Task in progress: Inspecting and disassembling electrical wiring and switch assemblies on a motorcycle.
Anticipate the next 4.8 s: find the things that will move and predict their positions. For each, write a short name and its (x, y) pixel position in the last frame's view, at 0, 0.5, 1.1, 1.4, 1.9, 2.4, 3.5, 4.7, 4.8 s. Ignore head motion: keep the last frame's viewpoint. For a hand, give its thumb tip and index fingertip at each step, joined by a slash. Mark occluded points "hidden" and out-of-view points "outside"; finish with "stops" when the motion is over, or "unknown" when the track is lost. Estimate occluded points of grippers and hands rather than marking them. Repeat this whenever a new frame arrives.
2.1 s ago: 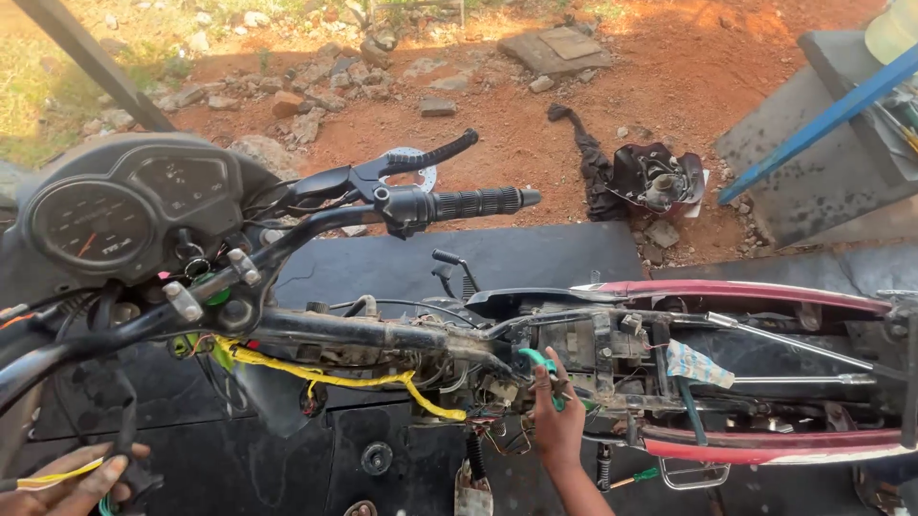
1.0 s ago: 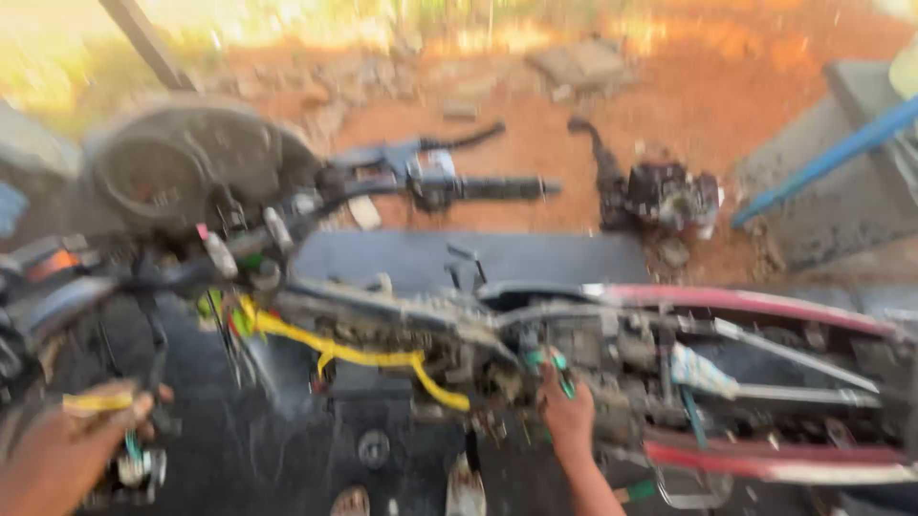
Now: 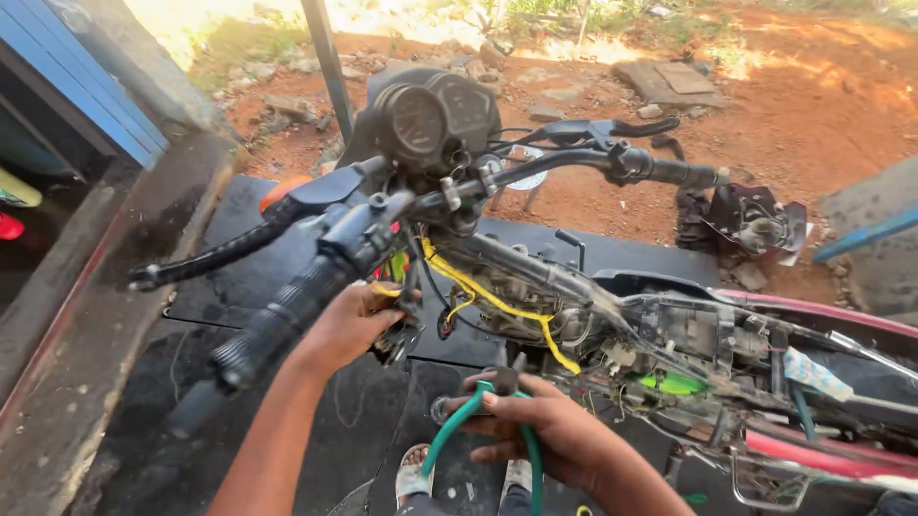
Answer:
green-handled cutting pliers: (495, 413) (502, 446) (403, 381) (417, 381) (421, 375) (469, 375) (462, 295) (496, 322) (489, 325)
black switch assembly with coloured wires: (393, 335) hidden hidden hidden hidden hidden (410, 343) (423, 364) (431, 362)
left hand: (403, 319)/(419, 300) (422, 293)/(402, 292) (380, 310)/(386, 301) (381, 307)/(384, 294) (376, 323)/(381, 304) (374, 305)/(381, 290) (413, 322)/(416, 306) (442, 309)/(438, 318) (447, 317)/(446, 318)
right hand: (498, 390)/(476, 379) (479, 430)/(467, 418) (391, 362)/(376, 382) (407, 347)/(383, 363) (410, 335)/(389, 351) (453, 350)/(444, 361) (443, 305)/(463, 283) (468, 321)/(480, 308) (465, 324)/(474, 314)

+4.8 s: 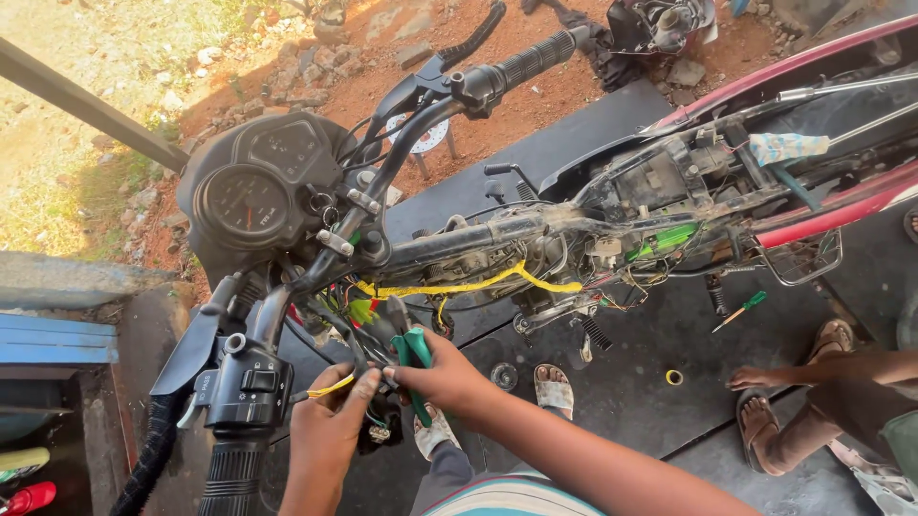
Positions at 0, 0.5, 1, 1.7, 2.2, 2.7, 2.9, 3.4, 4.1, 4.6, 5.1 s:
green-handled cutting pliers: (413, 353) (412, 404) (390, 408) (385, 402) (424, 375) (427, 361) (418, 338) (390, 325) (383, 326) (395, 323) (398, 331)
black switch assembly with coloured wires: (379, 426) (354, 414) (359, 426) (354, 422) (350, 430) (373, 406) (377, 392) (373, 384) (384, 383) (382, 393) (386, 401)
left hand: (368, 375)/(371, 372) (352, 383)/(339, 379) (352, 399)/(344, 386) (360, 401)/(362, 390) (329, 410)/(352, 393) (363, 344)/(362, 360) (351, 332)/(359, 346) (335, 316)/(358, 325) (334, 322)/(354, 335) (341, 322)/(361, 321) (354, 329)/(379, 335)
right hand: (388, 371)/(395, 350) (403, 403)/(401, 411) (382, 408)/(389, 423) (360, 412)/(375, 423) (413, 390)/(416, 394) (419, 385)/(421, 357) (423, 364)/(415, 319) (421, 333)/(380, 285) (413, 338)/(365, 292) (382, 350)/(383, 329) (397, 347)/(383, 315)

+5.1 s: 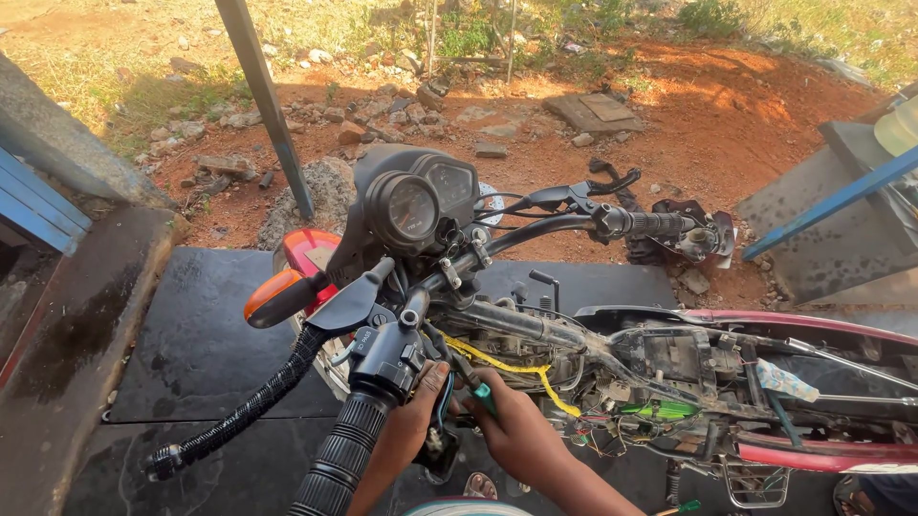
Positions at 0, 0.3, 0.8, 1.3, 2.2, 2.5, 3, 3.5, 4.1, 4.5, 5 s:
green-handled cutting pliers: (482, 393) (498, 408) (523, 388) (633, 405) (660, 358) (679, 377) stops
black switch assembly with coloured wires: (439, 451) (437, 451) (436, 443) (358, 455) (386, 455) (438, 460) (432, 466) (456, 452) (501, 430) (498, 438) (441, 467)
left hand: (441, 372)/(454, 387) (436, 370)/(451, 392) (413, 397)/(440, 397) (345, 431)/(354, 423) (382, 456)/(367, 431) (418, 485)/(400, 440) (404, 490)/(394, 452) (382, 479)/(376, 443) (423, 440)/(433, 423) (470, 464)/(424, 407) outside/(421, 512)
right hand: (476, 407)/(474, 372) (478, 406)/(462, 393) (509, 397)/(516, 370) (625, 415)/(641, 388) (646, 359)/(667, 335) (540, 403)/(540, 367) (447, 454)/(435, 402) (465, 413)/(440, 410) (500, 362)/(474, 396) (491, 378)/(459, 380) (466, 426)/(438, 402)

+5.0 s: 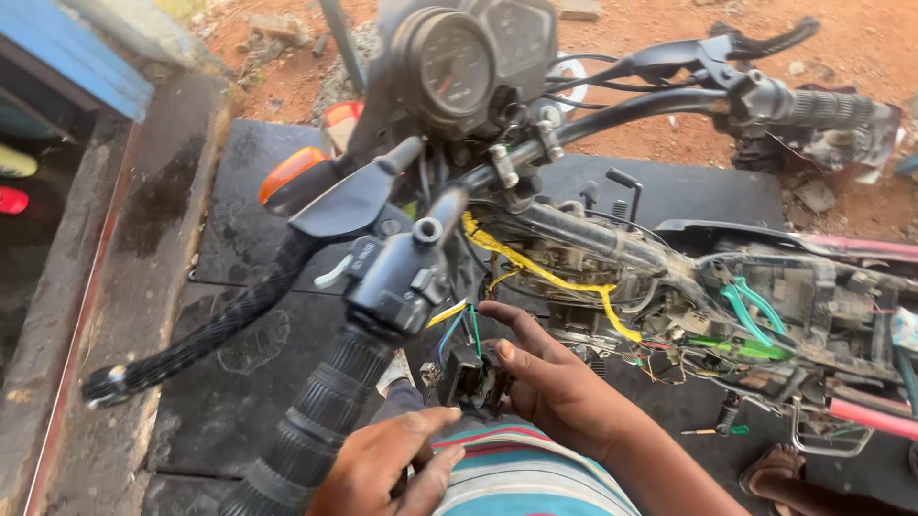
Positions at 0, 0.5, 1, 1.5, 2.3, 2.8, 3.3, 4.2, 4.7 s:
black switch assembly with coloured wires: (473, 381) (448, 389) (440, 387) (439, 390) (438, 382) (449, 396) (451, 391) (464, 376) (415, 361)
left hand: (453, 462)/(449, 421) (451, 444)/(436, 387) (454, 442)/(434, 390) (453, 442)/(435, 388) (452, 421)/(442, 408) (449, 424)/(446, 386) (460, 430)/(450, 406) (467, 433)/(453, 380) (397, 437)/(405, 419)
right hand: (505, 344)/(475, 311) (479, 352)/(457, 317) (470, 363)/(434, 343) (471, 353)/(432, 354) (472, 416)/(431, 358) (462, 415)/(437, 382) (469, 423)/(446, 386) (507, 360)/(502, 318) (424, 333)/(445, 293)

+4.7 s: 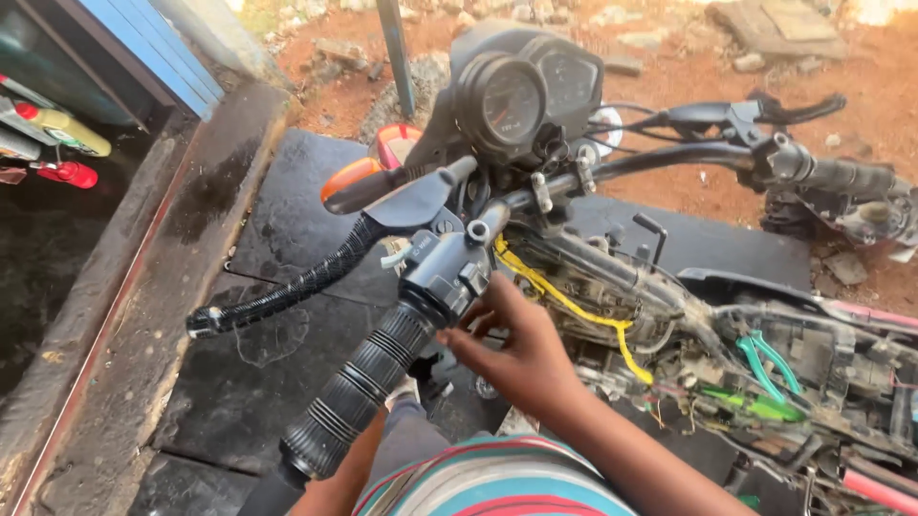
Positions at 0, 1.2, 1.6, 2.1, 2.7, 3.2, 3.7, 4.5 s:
black switch assembly with coloured wires: (430, 365) (479, 383) (487, 385) (471, 387) (466, 385) (469, 380) stops
left hand: (399, 440)/(408, 424) (450, 363)/(469, 350) (449, 364)/(459, 358) (439, 359)/(470, 373) (438, 358)/(451, 365) (432, 351)/(458, 371) (431, 349)/(458, 360) (445, 359)/(466, 355)
right hand: (448, 337)/(472, 303) (489, 372)/(500, 323) (506, 320)/(505, 302) (493, 354)/(488, 318) (526, 327)/(504, 301) (530, 310)/(528, 270) (511, 331)/(512, 284) (492, 394)/(493, 349)

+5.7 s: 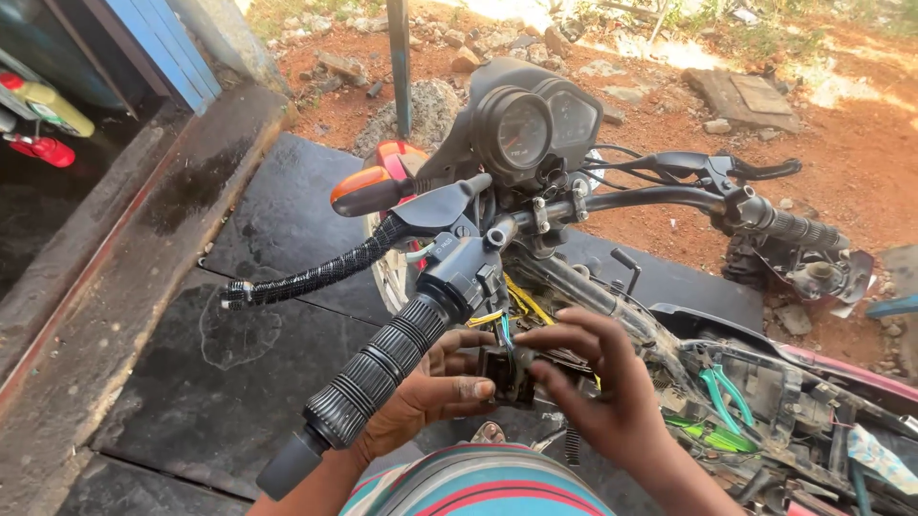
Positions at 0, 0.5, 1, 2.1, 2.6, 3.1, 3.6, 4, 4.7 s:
black switch assembly with coloured wires: (506, 373) (511, 371) (518, 369) (481, 374) (482, 373) (473, 382) (473, 381) (463, 388) (466, 390)
left hand: (488, 385)/(495, 345) (495, 368)/(502, 349) (494, 361)/(501, 349) (453, 352)/(486, 338) (465, 378)/(442, 334) (456, 375)/(446, 347) (441, 369)/(446, 370) (454, 385)/(460, 385) (452, 386)/(429, 344)
right hand: (534, 377)/(553, 319) (534, 370)/(558, 310) (562, 350)/(544, 299) (515, 347)/(505, 314) (509, 349)/(504, 330) (486, 394)/(494, 342) (495, 368)/(504, 336) (486, 377)/(485, 346) (486, 379)/(480, 354)

